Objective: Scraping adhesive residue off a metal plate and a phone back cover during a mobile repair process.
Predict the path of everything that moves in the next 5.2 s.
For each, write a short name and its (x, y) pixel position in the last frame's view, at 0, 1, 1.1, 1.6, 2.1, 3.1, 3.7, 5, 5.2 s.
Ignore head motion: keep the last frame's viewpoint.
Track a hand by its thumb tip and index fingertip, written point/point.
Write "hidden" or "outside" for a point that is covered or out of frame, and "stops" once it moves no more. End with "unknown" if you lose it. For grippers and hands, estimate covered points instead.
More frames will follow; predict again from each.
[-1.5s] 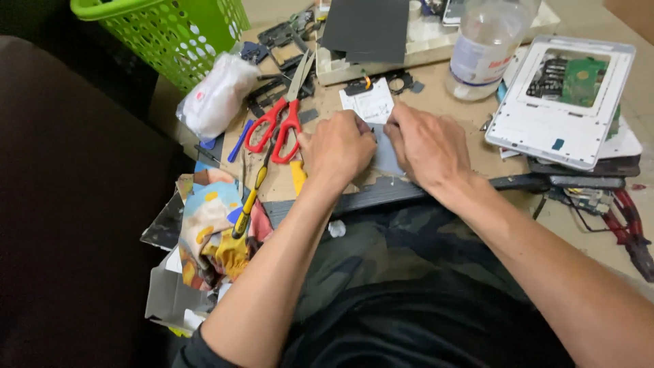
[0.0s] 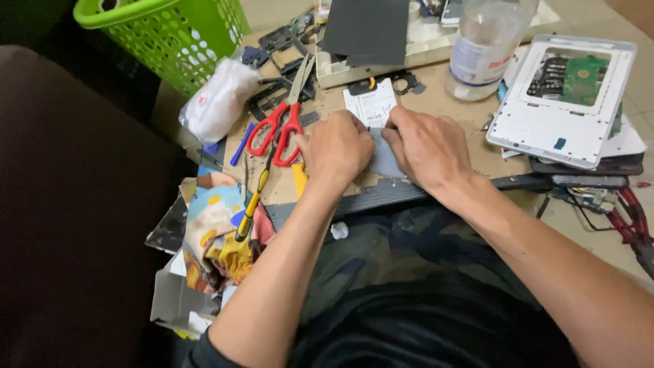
small folded sandpaper piece: hidden hidden hidden hidden hidden hidden hidden (343, 151) (365, 159)
left hand: (361, 136)/(361, 137) (359, 141)/(359, 143) (356, 152)/(357, 154) (358, 137)/(357, 139) (353, 144)/(355, 148) (352, 141)/(357, 144) (350, 151)/(355, 151) (338, 165)/(340, 164) (359, 165)/(357, 165)

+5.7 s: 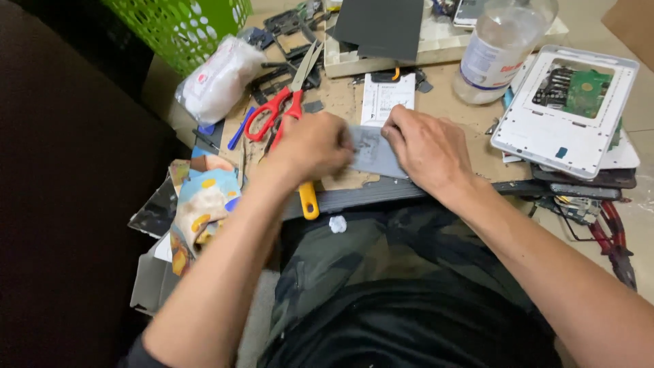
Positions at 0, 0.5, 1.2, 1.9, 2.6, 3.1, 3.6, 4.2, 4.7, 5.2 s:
gray-blue phone back cover: (382, 152) (380, 152) (380, 152) (382, 151) (382, 153) (384, 156) (383, 152) (384, 145) (397, 122) (396, 142)
small folded sandpaper piece: (352, 149) (339, 146) (352, 148) (354, 149) (342, 146) (370, 151) (359, 136) (344, 117) (353, 155) (354, 145)
left hand: (345, 158)/(343, 158) (337, 160)/(334, 158) (345, 156)/(347, 154) (348, 157)/(349, 158) (336, 160)/(337, 157) (362, 159)/(364, 160) (341, 158)/(344, 159) (340, 118)/(343, 115) (347, 143)/(348, 144) (344, 135)/(349, 128)
right hand: (389, 126)/(394, 131) (390, 126)/(395, 130) (390, 126)/(393, 130) (390, 125)/(395, 130) (390, 127)/(394, 133) (390, 129)/(395, 132) (394, 125)/(399, 132) (401, 123)/(401, 122) (420, 118)/(429, 107) (414, 130)/(418, 118)

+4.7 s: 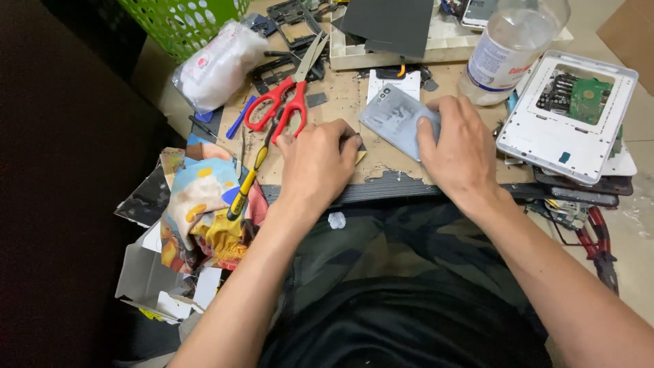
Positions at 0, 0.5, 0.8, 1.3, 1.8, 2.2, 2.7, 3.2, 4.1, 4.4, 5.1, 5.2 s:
gray-blue phone back cover: (402, 123) (401, 142) (410, 136) (401, 166) (396, 174) (403, 129) (392, 118) (392, 118) (400, 137) (405, 154) (405, 160) (400, 163)
small folded sandpaper piece: (358, 153) (361, 143) (365, 134) (387, 150) (375, 141) (384, 143) (397, 147) (398, 135) (375, 137) (381, 133) (392, 124) (394, 122)
left hand: (353, 141)/(353, 142) (352, 133)/(357, 126) (357, 133)/(357, 121) (385, 145)/(386, 138) (370, 131)/(368, 129) (379, 127)/(372, 122) (398, 145)/(399, 148) (391, 146)/(387, 133) (375, 144)/(377, 135) (374, 139)/(383, 132) (397, 137)/(397, 126) (390, 122)/(391, 111)
right hand: (426, 120)/(434, 109) (420, 131)/(424, 119) (434, 125)/(436, 121) (413, 143)/(413, 142) (393, 162)/(407, 148) (417, 132)/(427, 106) (409, 136)/(406, 126) (410, 145)/(410, 126) (395, 150)/(428, 107) (394, 163)/(422, 132) (393, 162)/(417, 143) (390, 168)/(411, 143)

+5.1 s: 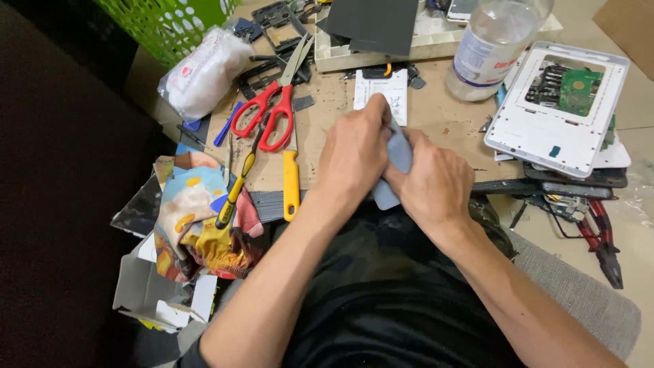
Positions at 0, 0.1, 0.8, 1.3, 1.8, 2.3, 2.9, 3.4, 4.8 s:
gray-blue phone back cover: (395, 155) (390, 159) (394, 154) (391, 154) (393, 154) (392, 151) (387, 152) (398, 152) (399, 106)
small folded sandpaper piece: (380, 119) (382, 118) (387, 110) (384, 115) (386, 113) (383, 106) (379, 108) (393, 122) (333, 131)
yellow and black brush: (238, 184) (238, 184) (238, 184) (238, 184) (238, 184) (238, 184) (238, 184) (238, 184) (256, 150)
left hand: (386, 133)/(385, 122) (378, 117)/(378, 106) (382, 114)/(384, 113) (378, 123)/(380, 118) (382, 123)/(379, 121) (379, 107)/(373, 111) (375, 107)/(368, 112) (383, 123)/(382, 129) (301, 171)/(281, 172)
right hand: (383, 159)/(407, 138) (380, 165)/(401, 138) (387, 159)/(409, 132) (383, 157)/(409, 133) (382, 152)/(409, 132) (383, 153)/(410, 131) (379, 156)/(405, 133) (388, 152)/(413, 131) (434, 105)/(428, 102)

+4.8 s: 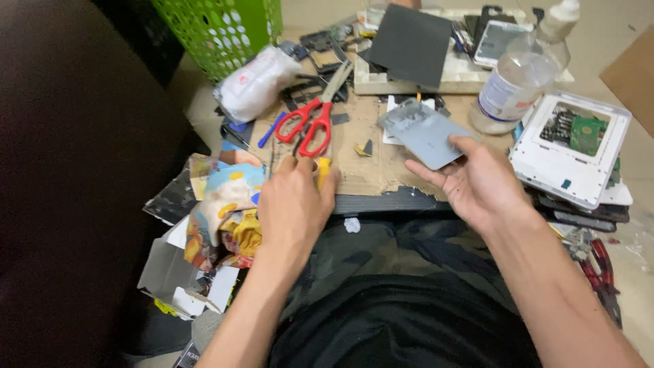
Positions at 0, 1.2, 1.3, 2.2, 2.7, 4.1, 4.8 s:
gray-blue phone back cover: (424, 133) (306, 120) (305, 123) (335, 122) (387, 117) (447, 167) (413, 158)
yellow and black brush: (297, 153) (245, 128) (301, 132) (284, 139) hidden (280, 139) (280, 139)
white phone battery: (393, 125) (393, 125) (393, 125) (393, 125) (393, 125) (416, 116) (406, 142)
left hand: (332, 178)/(313, 177) (236, 168)/(248, 127) (284, 173)/(299, 139) (277, 176)/(285, 147) (297, 142)/(304, 119) (408, 124)/(382, 104) (348, 138)/(348, 133)
right hand: (455, 135)/(448, 134) (344, 105)/(339, 107) (339, 108)/(337, 111) (371, 114)/(359, 118) (427, 115)/(428, 115) (443, 176)/(475, 154) (403, 171)/(435, 143)

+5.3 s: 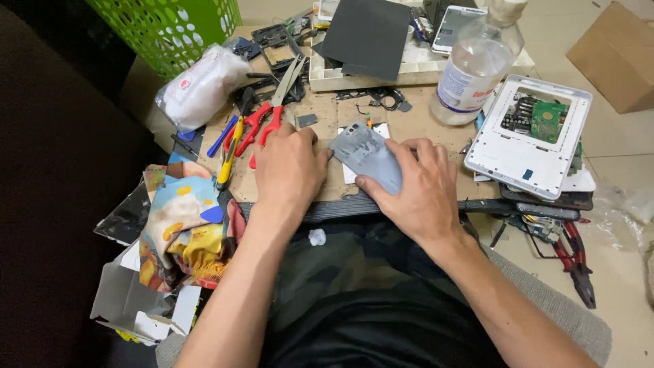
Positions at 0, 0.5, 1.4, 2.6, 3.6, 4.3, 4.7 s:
gray-blue phone back cover: (372, 160) (375, 173) (372, 176) (366, 183) stops
small folded sandpaper piece: (328, 153) (353, 157) hidden hidden hidden hidden hidden
left hand: (323, 154)/(313, 145) (351, 158)/(353, 152) (349, 156)/(342, 153) (360, 156)/(350, 154) (353, 157)/(345, 156) (357, 162)/(349, 161) (354, 161)/(343, 160)
right hand: (360, 181)/(389, 143) (356, 179)/(378, 150) (359, 186)/(386, 154) (359, 194)/(378, 160) stops

